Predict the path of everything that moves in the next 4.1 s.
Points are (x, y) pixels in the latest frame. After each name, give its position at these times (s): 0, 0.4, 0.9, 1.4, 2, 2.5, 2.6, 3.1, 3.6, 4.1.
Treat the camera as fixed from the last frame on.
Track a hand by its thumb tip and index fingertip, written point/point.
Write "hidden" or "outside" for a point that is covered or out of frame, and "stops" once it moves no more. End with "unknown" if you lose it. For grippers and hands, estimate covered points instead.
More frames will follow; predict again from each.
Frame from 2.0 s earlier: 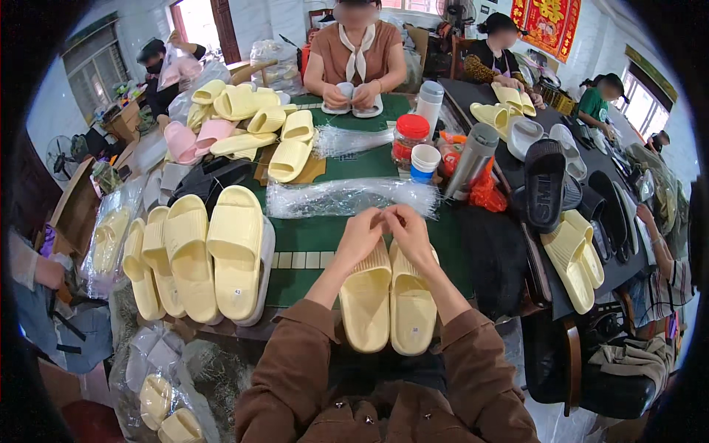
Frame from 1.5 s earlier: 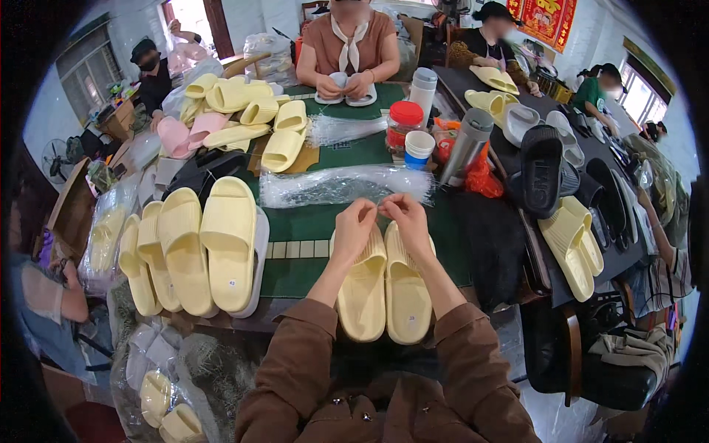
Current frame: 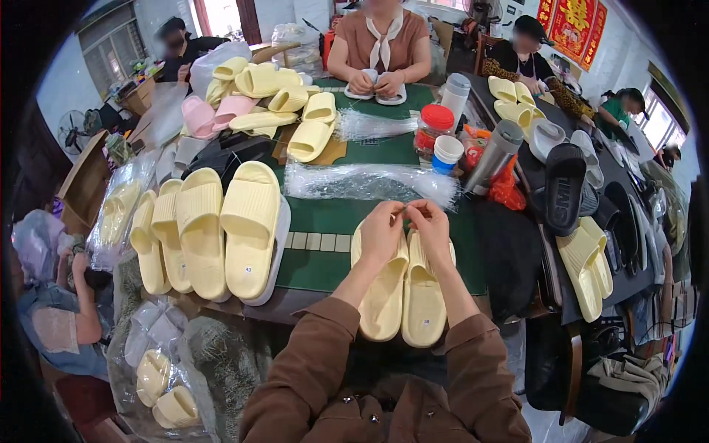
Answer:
thin clear plastic loop fastener: (404, 208) (407, 205) (407, 203) (409, 201) (433, 214) (468, 262) (479, 270) hidden hidden hidden
left hand: (400, 213)/(400, 209) (397, 211)/(400, 203) (397, 212)/(399, 197) (398, 214)/(400, 197) (395, 215)/(395, 196) (388, 215)/(392, 204) (388, 213)/(391, 204) (366, 197)/(367, 183) (394, 191)/(396, 180) (551, 325)/(562, 321)
right hand: (409, 207)/(407, 206) (416, 203)/(416, 202) (421, 199)/(419, 200) (423, 198)/(420, 199) (453, 196)/(451, 198) (495, 233)/(490, 231) (507, 237)/(502, 234) (519, 289)/(528, 267) (603, 337)/(601, 333) (582, 315)/(583, 312)

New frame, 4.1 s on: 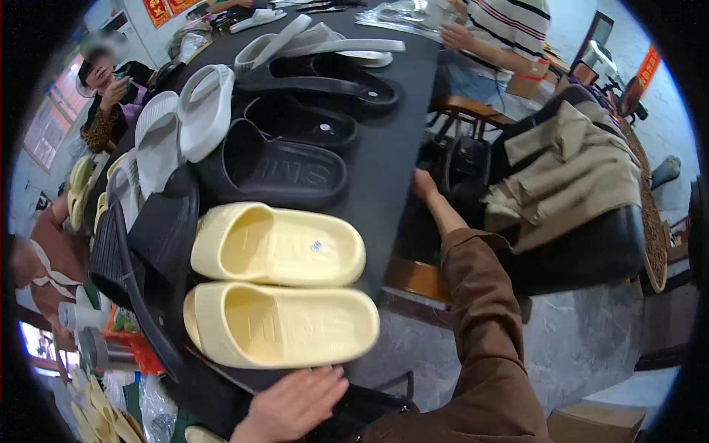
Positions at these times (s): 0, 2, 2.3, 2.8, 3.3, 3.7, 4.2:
left hand: (330, 407)/(339, 381) outside outside outside outside outside outside

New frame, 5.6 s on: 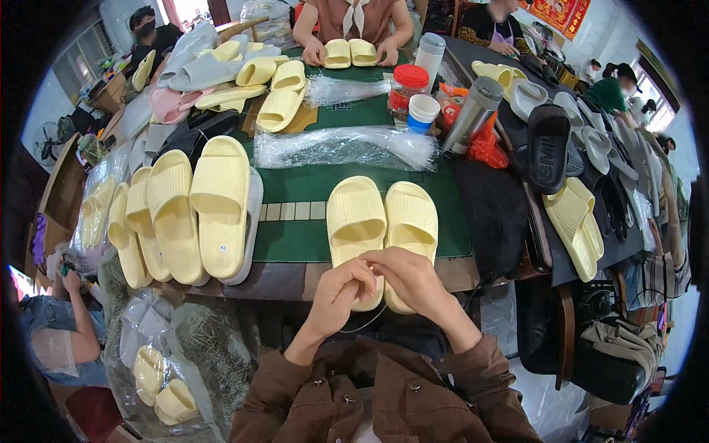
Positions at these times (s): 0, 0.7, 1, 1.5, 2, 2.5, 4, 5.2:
thin clear plastic loop fastener: (366, 323) (376, 312) (373, 306) (377, 296) (379, 288) (385, 294) (386, 244) (386, 245)
left hand: (361, 280)/(371, 290) (358, 314)/(357, 303) (350, 313)/(351, 307) (359, 290)/(357, 285) (364, 285)/(362, 281) (362, 299)/(359, 292) (395, 288)/(399, 258) (390, 291)/(395, 257)
right hand: (380, 271)/(367, 252) (403, 262)/(400, 251) (405, 259)/(395, 241) (418, 263)/(410, 246) (411, 285)/(404, 274) (418, 294)/(413, 282) (407, 258)/(400, 237) (410, 255)/(406, 246)

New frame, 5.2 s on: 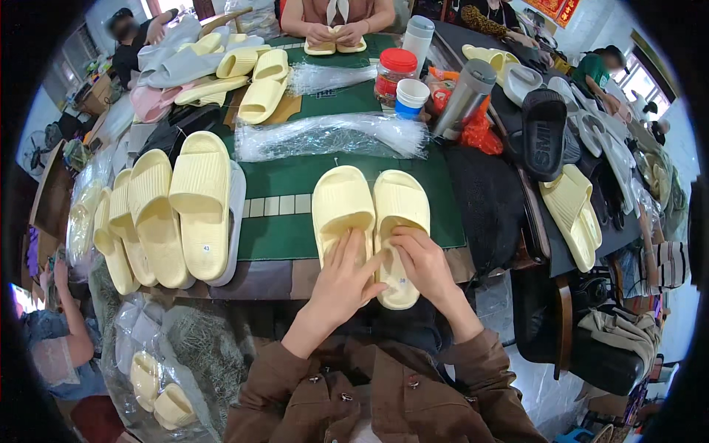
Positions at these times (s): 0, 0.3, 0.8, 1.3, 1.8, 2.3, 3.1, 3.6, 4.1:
thin clear plastic loop fastener: (376, 238) (377, 237) (377, 237) (376, 237) (376, 236) (381, 234) (420, 191) (397, 174) (353, 170)
left hand: (382, 286)/(385, 251) (384, 285)/(391, 253) (384, 284)/(387, 246) (384, 283)/(383, 247) (383, 278)/(386, 252) (385, 251)/(380, 243) stops
right hand: (400, 248)/(396, 239) (406, 247)/(397, 236) (406, 250)/(394, 235) (407, 248)/(397, 241) (403, 246)/(394, 233) (398, 248)/(392, 232) (433, 170)/(435, 167) (404, 162)/(402, 162) (353, 157)/(358, 157)

